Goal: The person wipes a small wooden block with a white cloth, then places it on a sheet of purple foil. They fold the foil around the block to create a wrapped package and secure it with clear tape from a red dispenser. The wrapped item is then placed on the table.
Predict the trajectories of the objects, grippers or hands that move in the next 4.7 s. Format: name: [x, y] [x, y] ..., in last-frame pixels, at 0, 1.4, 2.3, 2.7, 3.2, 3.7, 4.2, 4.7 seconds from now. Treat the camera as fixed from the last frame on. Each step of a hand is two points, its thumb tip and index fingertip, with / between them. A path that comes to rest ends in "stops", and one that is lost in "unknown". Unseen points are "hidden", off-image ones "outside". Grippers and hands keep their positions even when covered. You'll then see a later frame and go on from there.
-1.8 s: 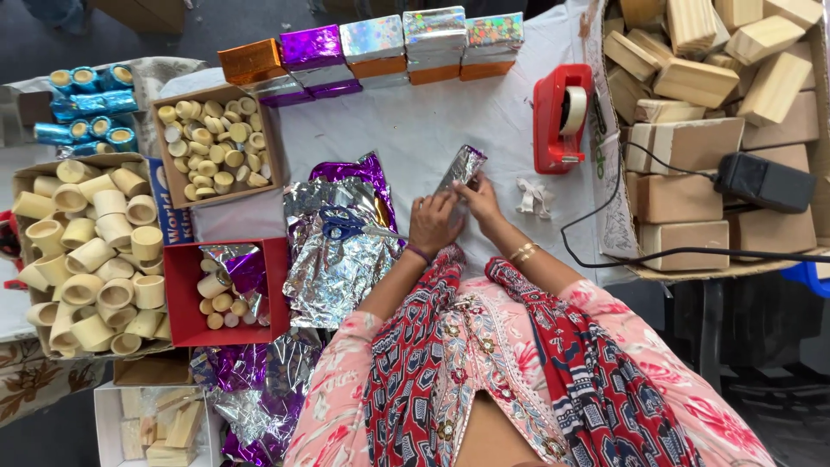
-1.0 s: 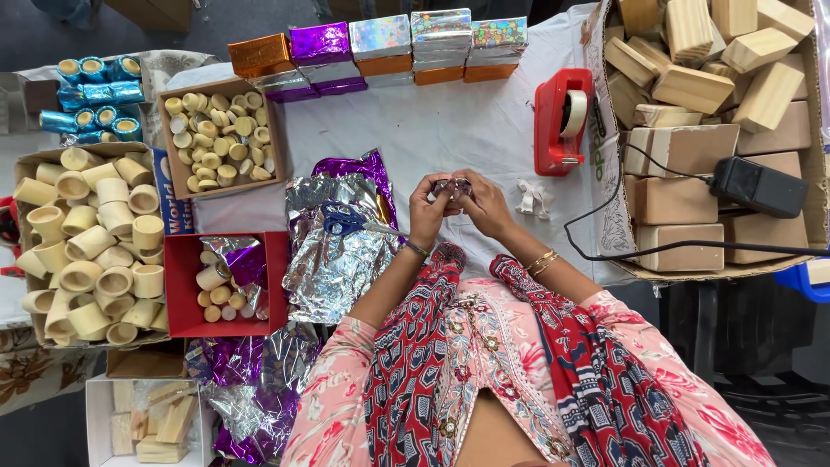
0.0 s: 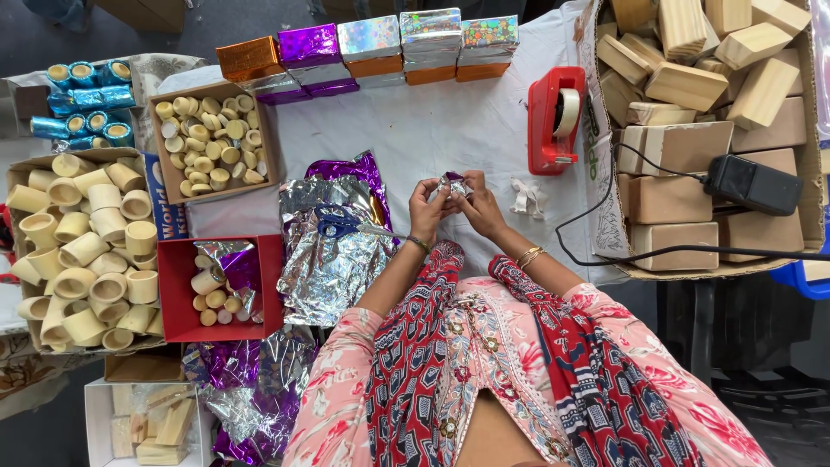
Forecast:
piece of clear tape: hidden hidden hidden hidden hidden [571, 139] [565, 158] [563, 157]
left hand: [445, 186]/[441, 182] [447, 188]/[446, 179] [452, 196]/[450, 186] [451, 199]/[458, 186] stops
right hand: [455, 192]/[465, 176] [459, 196]/[455, 184] [462, 195]/[460, 190] [463, 194]/[461, 190] [574, 146]/[580, 146] [572, 148]/[571, 148] [562, 160]/[578, 161] [563, 160]/[564, 162]

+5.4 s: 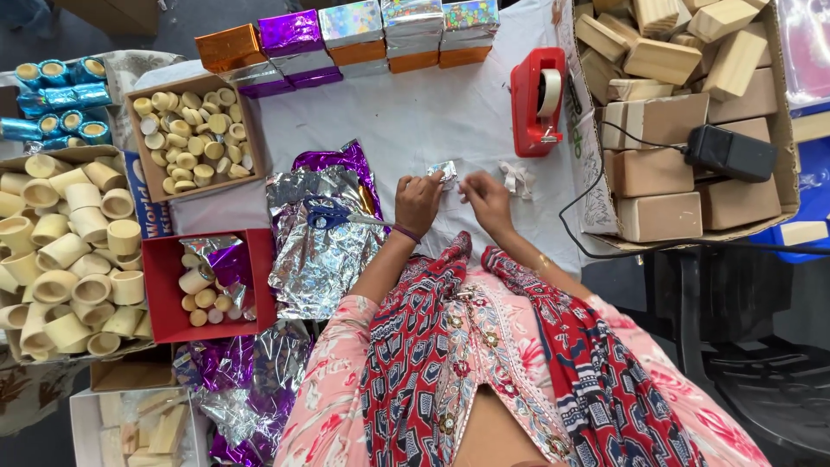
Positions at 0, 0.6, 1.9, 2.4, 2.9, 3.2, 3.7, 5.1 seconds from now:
left hand: [442, 185]/[442, 171] [443, 186]/[442, 173] [426, 171]/[420, 144] [416, 193]/[406, 169] [442, 193]/[426, 165] [437, 194]/[438, 171] [433, 188]/[437, 185] [418, 174]/[405, 157]
right hand: [462, 183]/[463, 183] [449, 176]/[467, 168] [464, 198]/[469, 188] [439, 206]/[437, 185] [441, 190]/[446, 171] [440, 192]/[445, 174] [439, 192]/[447, 173] [449, 170]/[448, 165]

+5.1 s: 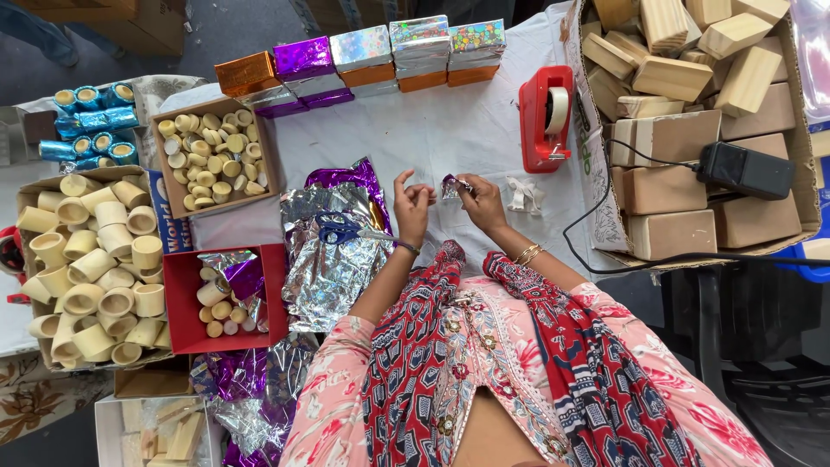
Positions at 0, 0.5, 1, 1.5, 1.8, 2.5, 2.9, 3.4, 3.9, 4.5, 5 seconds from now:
piece of clear tape: hidden hidden hidden hidden hidden hidden hidden hidden hidden [559, 137] [556, 156]
left hand: [426, 187]/[413, 171] [452, 189]/[446, 183] [452, 189]/[445, 176] [451, 187]/[447, 180] [451, 188]/[449, 177] [447, 190]/[447, 186] [449, 197]/[449, 187] [446, 201]/[456, 187] stops
right hand: [456, 184]/[455, 179] [458, 187]/[455, 179] [462, 184]/[474, 163] [478, 181]/[478, 180] [462, 192]/[465, 181] [460, 204]/[457, 190] [462, 194]/[459, 191] [465, 197]/[459, 192] [558, 145]/[568, 137] [558, 151]/[568, 145] [552, 157]/[568, 154]

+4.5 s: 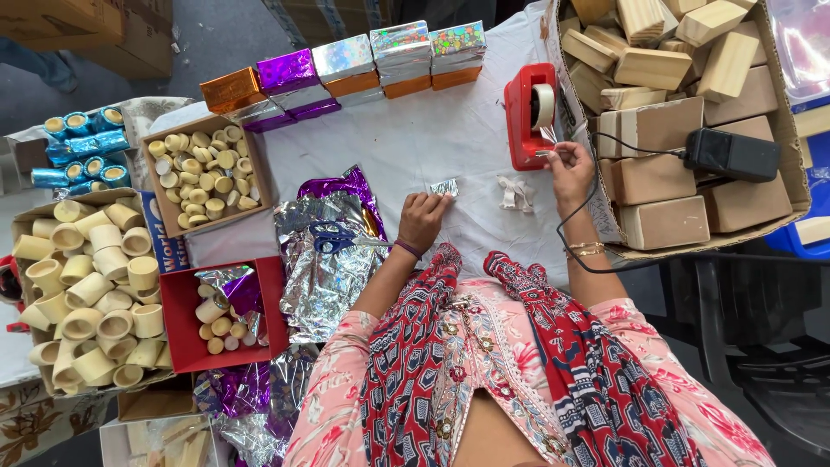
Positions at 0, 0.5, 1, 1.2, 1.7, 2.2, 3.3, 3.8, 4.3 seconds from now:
foil-wrapped wooden block: [441, 189] [441, 189] [446, 186] [445, 186] [445, 190] [445, 190] [448, 190] [451, 190] [470, 209]
piece of clear tape: [549, 137] [547, 156] [544, 156] [537, 183] [461, 195] [452, 191] hidden hidden hidden
left hand: [441, 206]/[449, 195] [441, 205]/[450, 195] [442, 204]/[451, 192] [446, 202]/[452, 191] [448, 203]/[445, 185] [448, 202]/[446, 188] [450, 205]/[447, 193] [453, 209]/[451, 191] [439, 213]/[426, 193]
right hand: [549, 152]/[558, 144] [544, 158]/[559, 153] [540, 159]/[552, 156] [535, 182]/[544, 173] [465, 196]/[465, 192] [453, 192]/[458, 188] [456, 190]/[453, 180] [462, 182]/[455, 179] [484, 212]/[498, 183]

